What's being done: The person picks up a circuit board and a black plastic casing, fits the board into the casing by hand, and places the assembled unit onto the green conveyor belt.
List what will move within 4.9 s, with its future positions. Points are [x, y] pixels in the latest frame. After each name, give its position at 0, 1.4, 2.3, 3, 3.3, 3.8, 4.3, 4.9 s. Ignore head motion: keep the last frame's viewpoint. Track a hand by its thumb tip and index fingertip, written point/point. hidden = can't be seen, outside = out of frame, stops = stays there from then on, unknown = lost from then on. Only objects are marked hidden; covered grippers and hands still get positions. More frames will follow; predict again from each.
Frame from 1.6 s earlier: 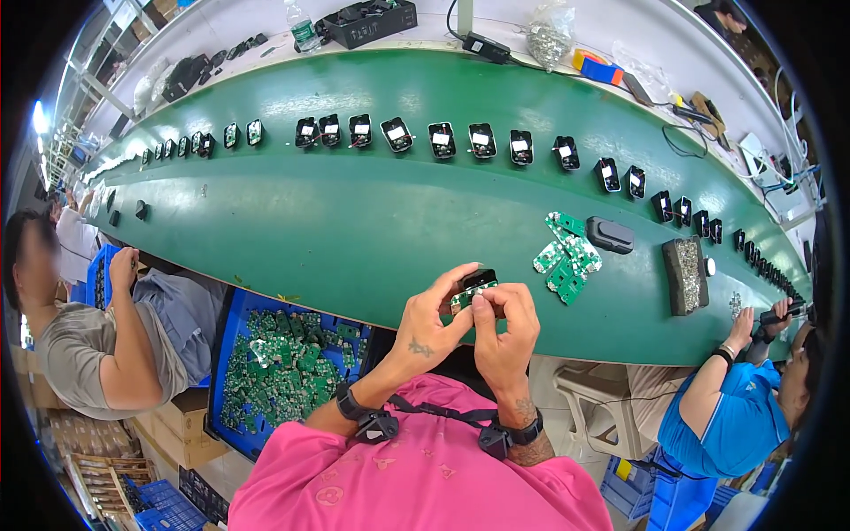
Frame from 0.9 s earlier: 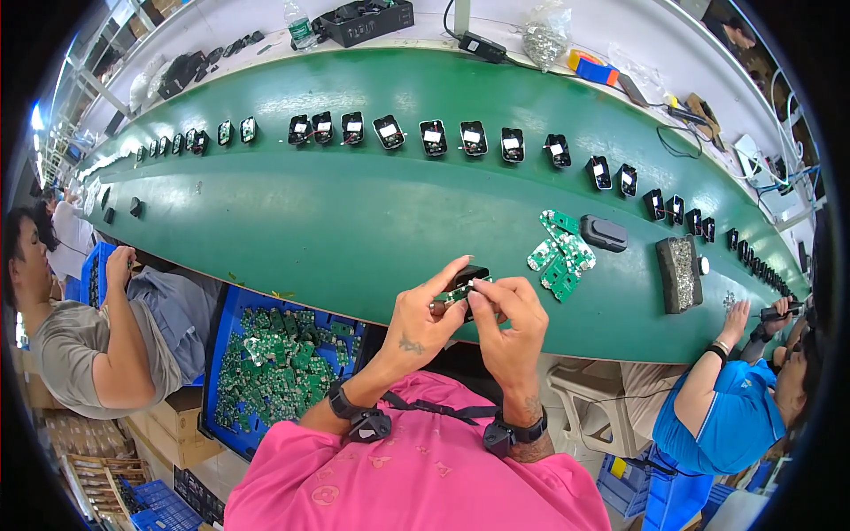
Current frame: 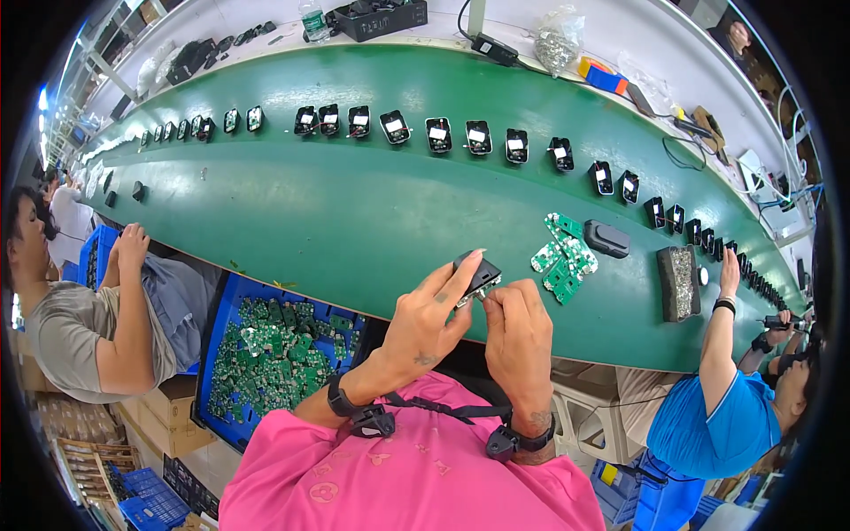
black plastic casing: [477, 271] [473, 288] [484, 309] [478, 307] [487, 305] [463, 270] [427, 238] [279, 119]
green circuit board: [478, 291] [467, 301] [482, 319] [476, 308] [486, 305] [463, 271] [427, 238] [279, 118]
left hand: [467, 300]/[478, 249] [475, 316]/[472, 258] [455, 324]/[486, 281] [463, 307]/[471, 276] [472, 309]/[479, 276] [457, 264]/[469, 260] [417, 232]/[426, 214] [270, 121]/[267, 111]
right hand: [489, 304]/[493, 299] [476, 311]/[483, 308] [490, 300]/[496, 314] [487, 296]/[489, 292] [500, 295]/[499, 266] [477, 256]/[467, 256] [443, 247]/[452, 234] [425, 274]/[438, 258]

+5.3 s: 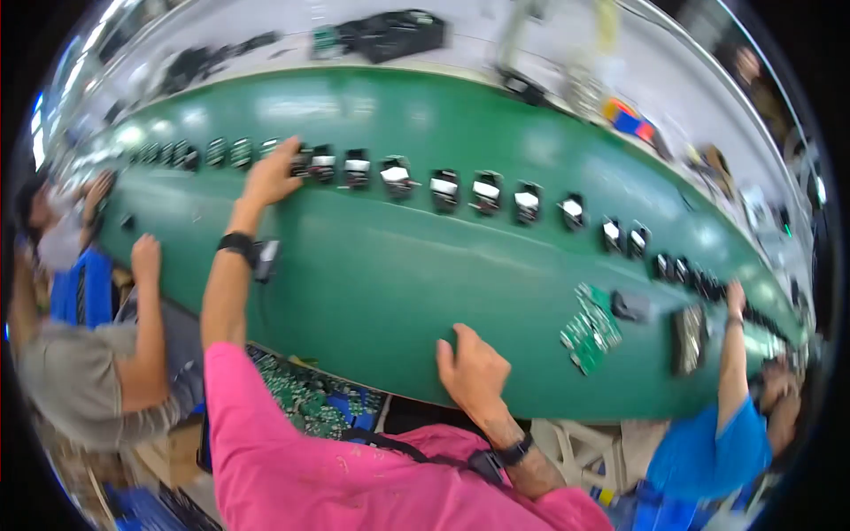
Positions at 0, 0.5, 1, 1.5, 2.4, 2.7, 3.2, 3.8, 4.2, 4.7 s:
black plastic casing: [300, 162] [405, 302] [499, 348] [499, 348] [506, 344] [511, 353] [522, 359] [524, 359] [533, 365] [541, 366]
green circuit board: [600, 323] [600, 323] [553, 373] [529, 396] [505, 350] [513, 362] [520, 374] [530, 380] [538, 385] [546, 391]
left hand: [290, 179]/[292, 137] [400, 323]/[393, 266] [500, 401]/[504, 374] [507, 400]/[500, 392] [495, 356]/[501, 325] [503, 365]/[508, 331] [512, 375]/[519, 331] [512, 380]/[518, 332] [520, 385]/[527, 338] [523, 387]/[538, 340]
right hand: [444, 344]/[456, 329] [607, 335]/[622, 327] [548, 385]/[562, 368] [533, 387]/[532, 384] [513, 355]/[514, 355] [517, 365]/[525, 355] [520, 377]/[526, 375] [533, 383]/[538, 382] [540, 388]/[541, 386] [544, 393]/[546, 391]

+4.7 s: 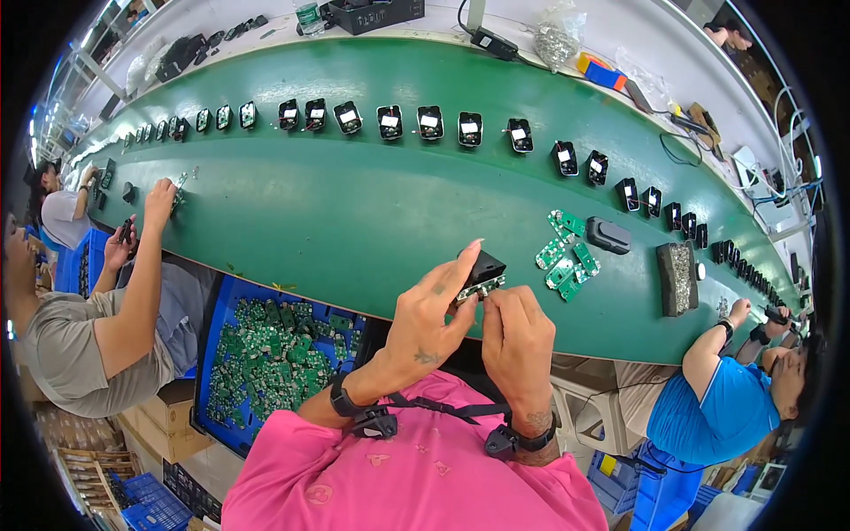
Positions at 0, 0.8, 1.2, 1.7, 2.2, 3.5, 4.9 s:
black plastic casing: [481, 268] [484, 279] [486, 280] [496, 287] [511, 303] [525, 313] [263, 109]
green circuit board: [481, 288] [490, 297] [487, 301] [511, 305] [513, 324] [527, 330] [262, 108]
left hand: [469, 299]/[475, 239] [471, 309]/[491, 260] [481, 313]/[479, 251] [484, 317]/[485, 257] [478, 312]/[501, 265] [492, 313]/[497, 271] [257, 110]/[254, 117]
right hand: [490, 304]/[492, 301] [493, 309]/[492, 305] [500, 300]/[503, 299] [503, 305]/[497, 313] [501, 309]/[505, 325] [521, 310]/[531, 273] [421, 265]/[428, 254]

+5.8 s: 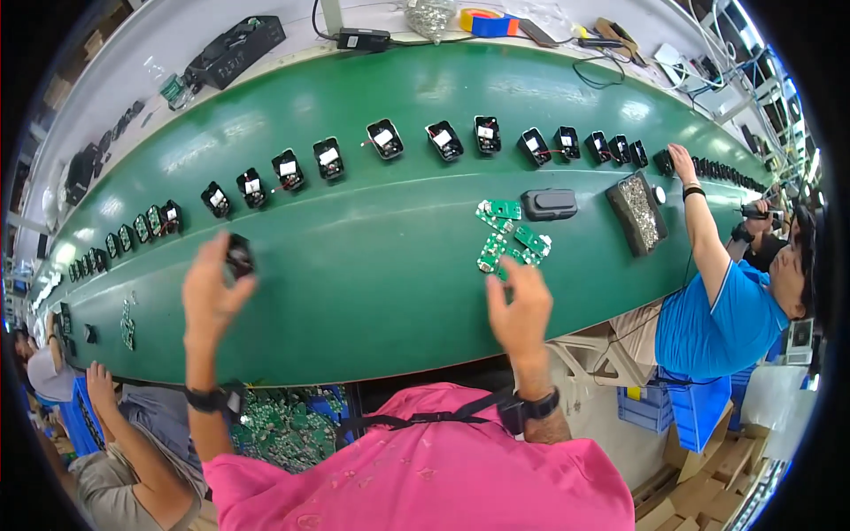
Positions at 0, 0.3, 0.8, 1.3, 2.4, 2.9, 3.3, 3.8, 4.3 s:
black plastic casing: [239, 258] [398, 312] [408, 311] [408, 311] [414, 304] [429, 313] [429, 315] [437, 316] [452, 330]
green circuit board: [511, 262] [515, 274] [419, 359] [415, 369] [413, 316] [419, 333] [433, 335] [442, 336] [443, 355]
left hand: [243, 278]/[225, 231] [402, 340]/[390, 280] [398, 383]/[373, 331] [401, 374]/[401, 358] [412, 322]/[404, 281] [426, 331]/[417, 289] [426, 339]/[414, 292] [429, 338]/[431, 294] [436, 352]/[451, 306]
right hand: [486, 282]/[497, 263] [511, 277]/[526, 255] [443, 352]/[448, 342] [436, 370]/[428, 357] [432, 307]/[431, 307] [432, 332]/[435, 327] [447, 335]/[449, 332] [454, 336]/[455, 334] [463, 348]/[465, 345]

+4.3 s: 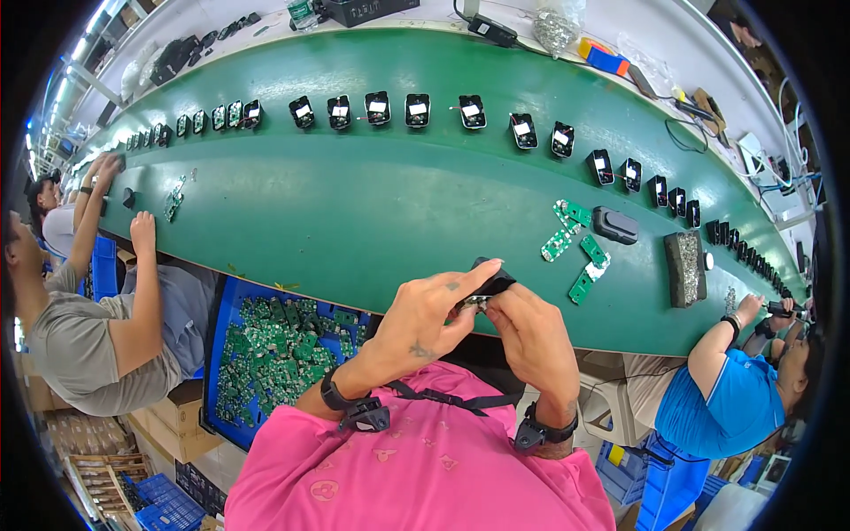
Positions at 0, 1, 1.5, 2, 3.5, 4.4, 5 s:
black plastic casing: [493, 277] [477, 279] [471, 303] [465, 290] [451, 281] [270, 110] [265, 109]
green circuit board: [475, 301] [469, 294] [469, 324] [457, 311] [445, 283] [270, 108] [265, 108]
black plastic casing: [301, 112] [301, 112] [301, 112] [301, 112] [301, 112] [301, 112] [384, 207]
left hand: [465, 306]/[497, 261] [481, 308]/[480, 257] [486, 306]/[497, 262] [449, 302]/[471, 254] [449, 282]/[451, 246] [281, 115]/[272, 108] [381, 227]/[381, 181]
right hand: [493, 312]/[496, 310] [488, 295]/[492, 302] [512, 289]/[510, 312] [488, 281]/[487, 296] [470, 262]/[472, 240] [401, 274]/[408, 263] [558, 250]/[571, 258]

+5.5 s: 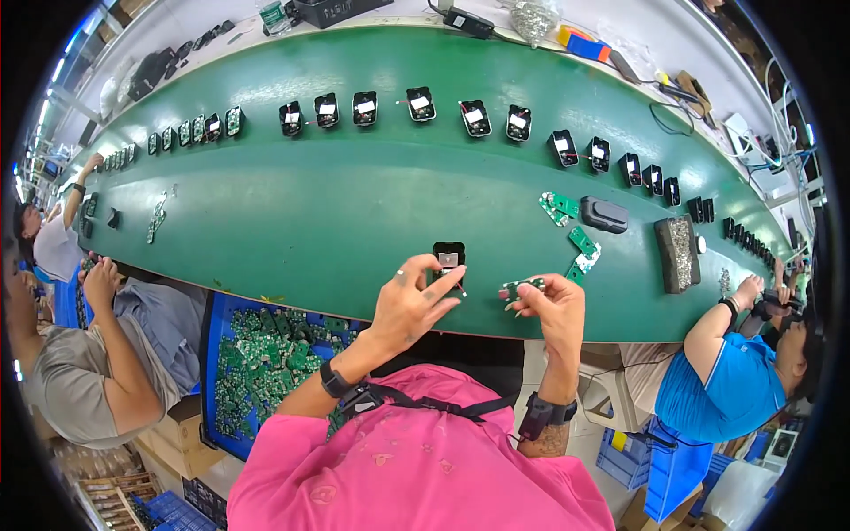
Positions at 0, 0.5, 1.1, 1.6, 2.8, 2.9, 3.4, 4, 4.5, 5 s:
black plastic casing: [449, 263] [450, 259] [456, 261] [467, 261] [486, 271] [487, 273] [488, 268] [499, 268] [505, 270] [483, 276]
green circuit board: [521, 288] [467, 285] [453, 275] [464, 278] [484, 292] [484, 295] [495, 292] [504, 296] [514, 300] [488, 294]
left hand: [450, 302]/[460, 267] [448, 288]/[457, 274] [444, 284]/[447, 241] [467, 292]/[462, 241] [476, 296]/[476, 248] [478, 299]/[478, 249] [480, 297]/[483, 246] [486, 298]/[498, 254] [492, 304]/[513, 260] [486, 300]/[479, 251]
right hand: [524, 284]/[527, 277] [476, 277]/[470, 277] [469, 259]/[471, 267] [491, 258]/[478, 276] [498, 289]/[500, 285] [497, 292]/[496, 290] [498, 299]/[500, 297] [506, 299]/[508, 299] [509, 302]/[512, 301] [509, 293]/[515, 292]

